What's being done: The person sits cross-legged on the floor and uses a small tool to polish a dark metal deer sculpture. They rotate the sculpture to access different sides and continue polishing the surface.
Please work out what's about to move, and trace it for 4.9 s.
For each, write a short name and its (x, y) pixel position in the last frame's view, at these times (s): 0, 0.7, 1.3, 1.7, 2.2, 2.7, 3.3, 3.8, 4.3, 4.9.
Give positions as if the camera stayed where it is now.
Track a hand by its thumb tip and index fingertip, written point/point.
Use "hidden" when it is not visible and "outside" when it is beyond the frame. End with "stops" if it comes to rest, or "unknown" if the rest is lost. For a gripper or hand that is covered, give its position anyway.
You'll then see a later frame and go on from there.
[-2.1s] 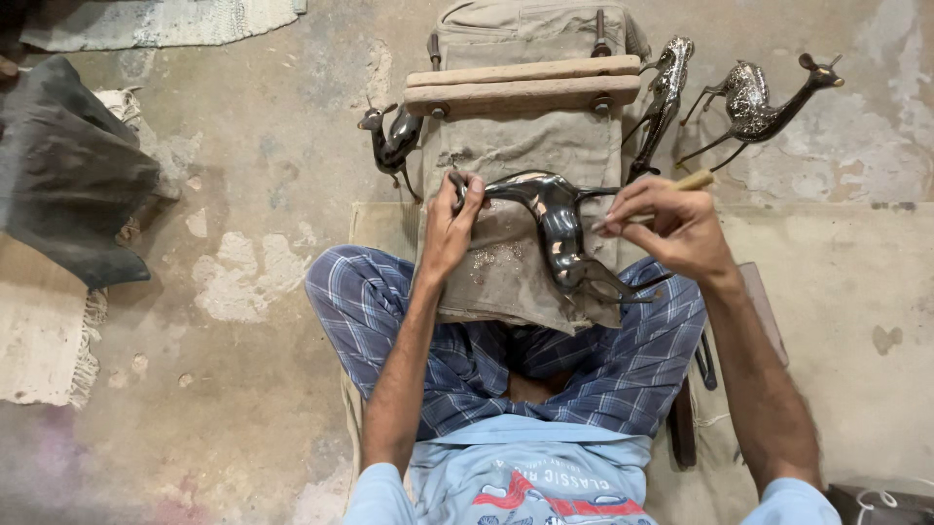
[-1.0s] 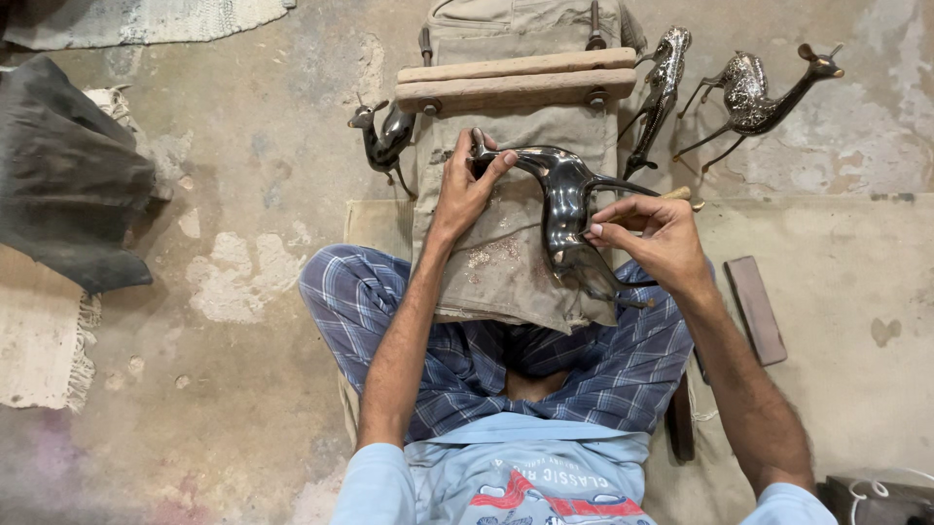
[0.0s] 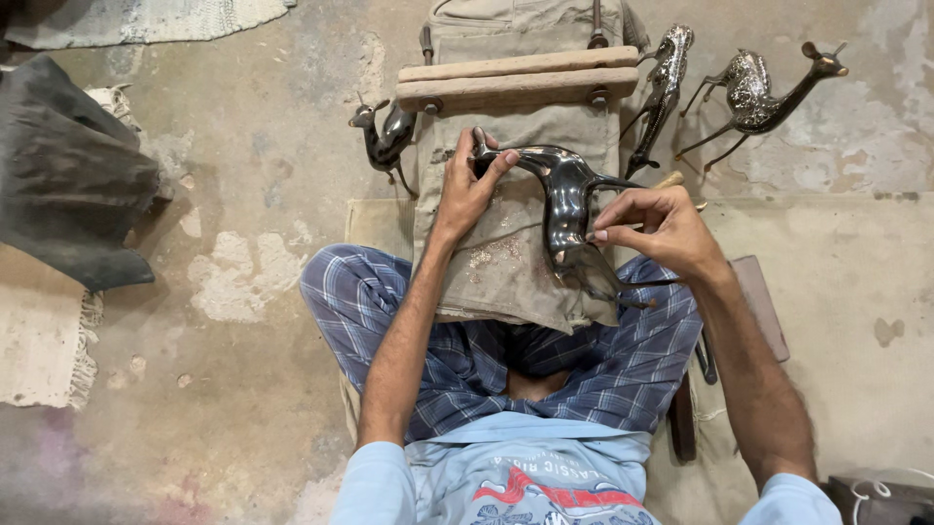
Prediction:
small wooden-handled polishing tool: (636, 207) (640, 206) (647, 228) (658, 241) (667, 249) (639, 214) (635, 211) stops
right hand: (602, 237)/(599, 226) (603, 238)/(602, 230) (609, 243)/(605, 237) (617, 255)/(612, 246) (628, 267)/(623, 263) (600, 230)/(599, 218) (596, 226)/(595, 214) (597, 228)/(595, 216) (598, 229)/(596, 219) (600, 237)/(601, 228)

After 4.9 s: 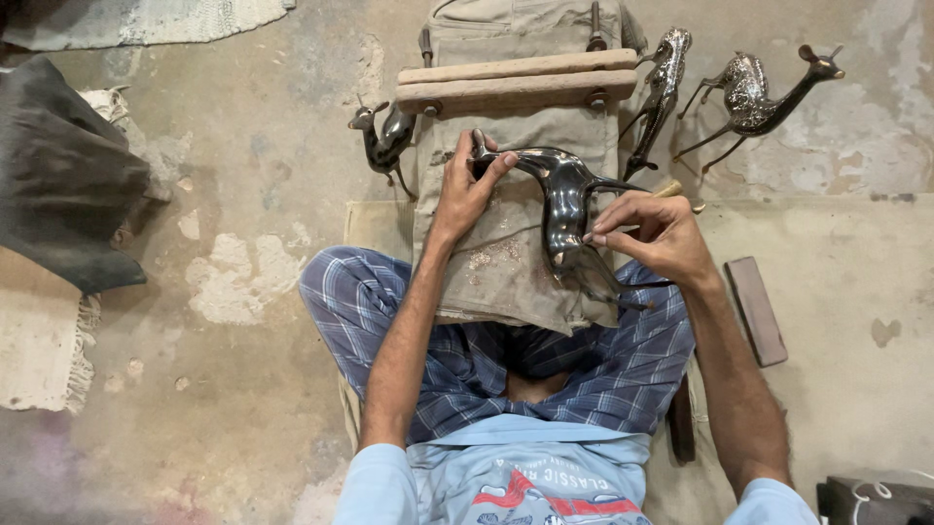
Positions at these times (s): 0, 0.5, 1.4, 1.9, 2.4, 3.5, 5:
glossy dark metal deer sculpture: (563, 211) (563, 210) (570, 206) (541, 242) (541, 264) stops
small wooden-handled polishing tool: (633, 213) (635, 214) (687, 311) (718, 221) (667, 155) (659, 214) (659, 215)
left hand: (511, 155)/(495, 153) (511, 154)/(494, 150) (500, 142)/(499, 145) (463, 296)/(439, 273) (552, 366)/(537, 337) (554, 358)/(540, 352) (550, 357)/(539, 352)
right hand: (601, 241)/(602, 233) (602, 241)/(602, 232) (660, 334)/(664, 323) (675, 239)/(686, 230) (626, 161)/(631, 150) (617, 203)/(621, 196) (612, 210)/(613, 202)

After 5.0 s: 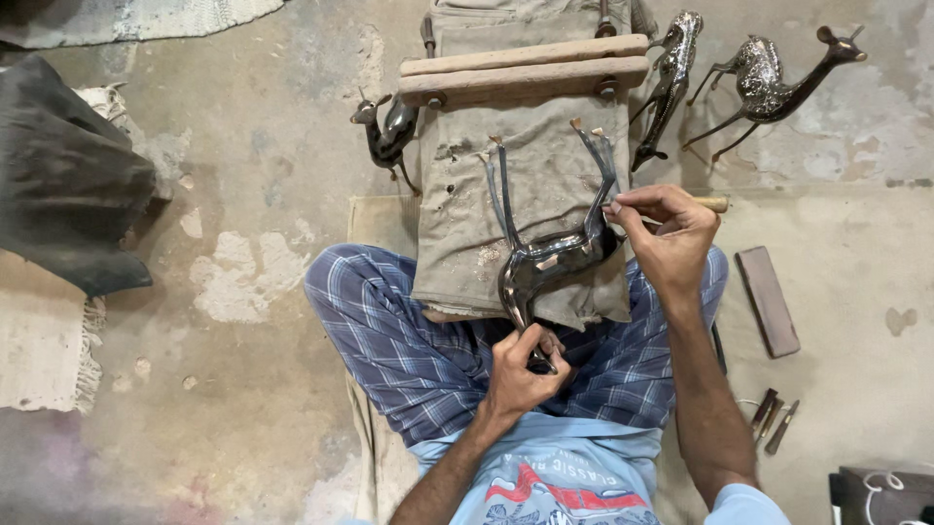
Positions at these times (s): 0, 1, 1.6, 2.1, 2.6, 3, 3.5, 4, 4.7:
small wooden-handled polishing tool: (667, 207) (663, 205) (663, 204) (663, 205) (665, 210) (667, 217) (673, 229) (678, 233) (655, 223)
right hand: (619, 202)/(621, 194) (617, 222)/(618, 216) (620, 225)/(621, 219) (622, 228)/(621, 223) (621, 229)/(620, 222) (625, 233)/(624, 228) (628, 240)/(629, 235) (634, 243)/(634, 238) (608, 222)/(613, 212)

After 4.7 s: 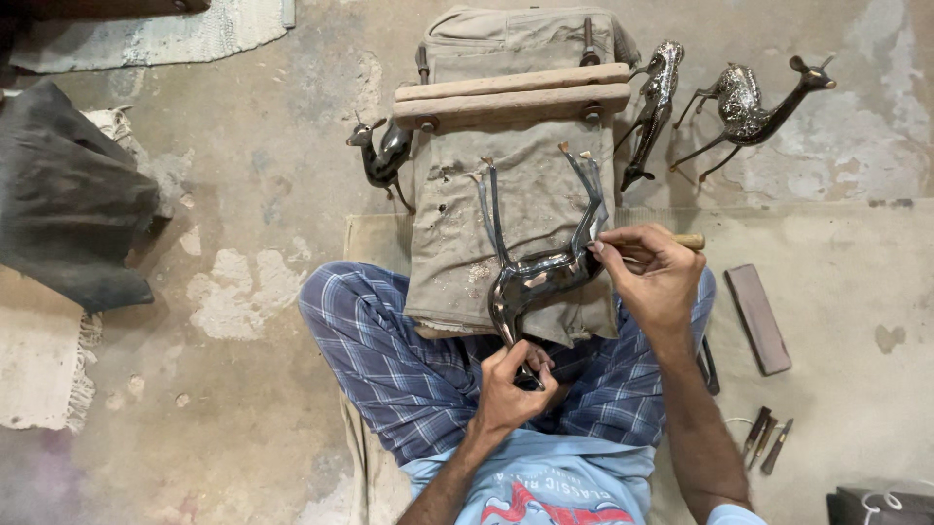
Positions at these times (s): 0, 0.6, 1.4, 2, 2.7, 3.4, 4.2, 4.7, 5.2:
small wooden-handled polishing tool: (645, 244) (645, 250) (644, 253) (645, 229) (643, 227) (645, 226) (647, 230) (652, 239) (661, 260)
right hand: (600, 242)/(605, 232) (600, 243)/(605, 236) (600, 257)/(598, 247) (600, 241)/(602, 234) (601, 242)/(601, 234) (605, 248)/(605, 240) (607, 253)/(608, 243) (612, 257)/(613, 249) (616, 273)/(620, 265)

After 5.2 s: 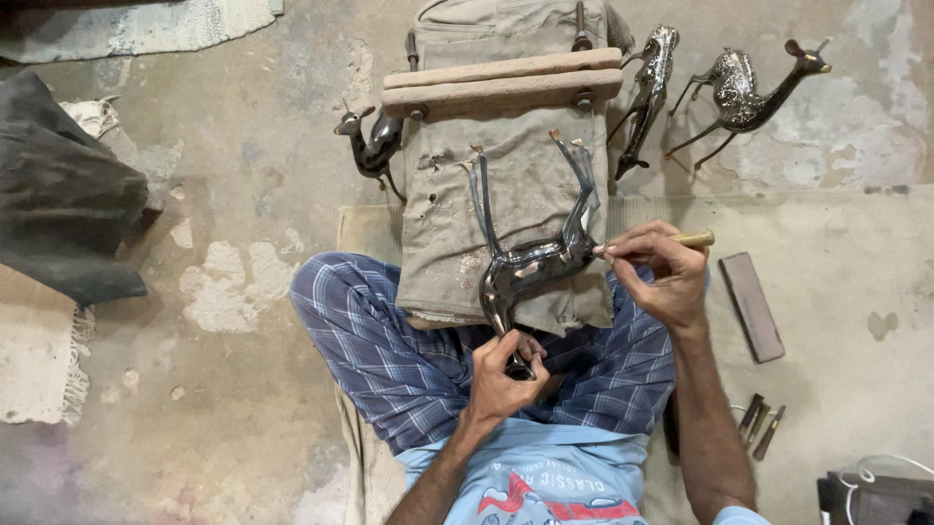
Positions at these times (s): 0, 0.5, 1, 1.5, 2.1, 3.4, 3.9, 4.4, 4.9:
glossy dark metal deer sculpture: (533, 267) (538, 268) (525, 245) (521, 216) (516, 239) (516, 240) (515, 236) stops
small wooden-handled polishing tool: (654, 245) (676, 231) (649, 247) (676, 216) (653, 245) stops
left hand: (540, 358)/(530, 353) (527, 373)/(521, 336) (495, 353)/(482, 323) (479, 272)/(466, 277) (471, 297)/(469, 315) (467, 302)/(466, 317) (466, 295)/(463, 313) (467, 287)/(464, 308) (466, 278)/(463, 300)
right hand: (610, 259)/(613, 251) (647, 238)/(658, 233) (640, 250)/(651, 240) (642, 215)/(655, 208) (610, 239)/(614, 232) (609, 240)/(614, 235) stops

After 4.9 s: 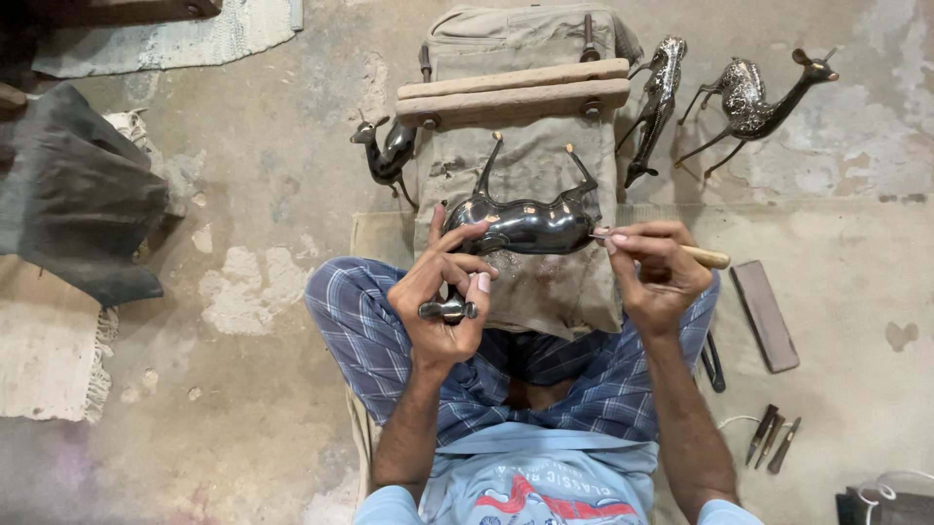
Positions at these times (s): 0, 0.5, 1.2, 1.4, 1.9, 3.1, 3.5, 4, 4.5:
glossy dark metal deer sculpture: (521, 227) (520, 230) (521, 232) (520, 232) (518, 229) (531, 202) (536, 184) stops
small wooden-handled polishing tool: (661, 246) (655, 240) (651, 235) (652, 239) (649, 238) (660, 211) (670, 199) (666, 190) (663, 187)
left hand: (472, 274)/(468, 295) (471, 282)/(468, 302) (472, 287)/(469, 305) (471, 287)/(471, 305) (470, 283)/(467, 301) (483, 226)/(478, 245) (493, 184)/(478, 202) (492, 178)/(476, 195) (492, 173)/(473, 191)
right hand: (611, 240)/(619, 240) (617, 238)/(618, 232) (611, 230)/(617, 217) (611, 233)/(619, 227) (610, 237)/(617, 233) (627, 211)/(633, 209) (633, 196)/(640, 192) (631, 185)/(641, 180) (631, 184)/(639, 182)

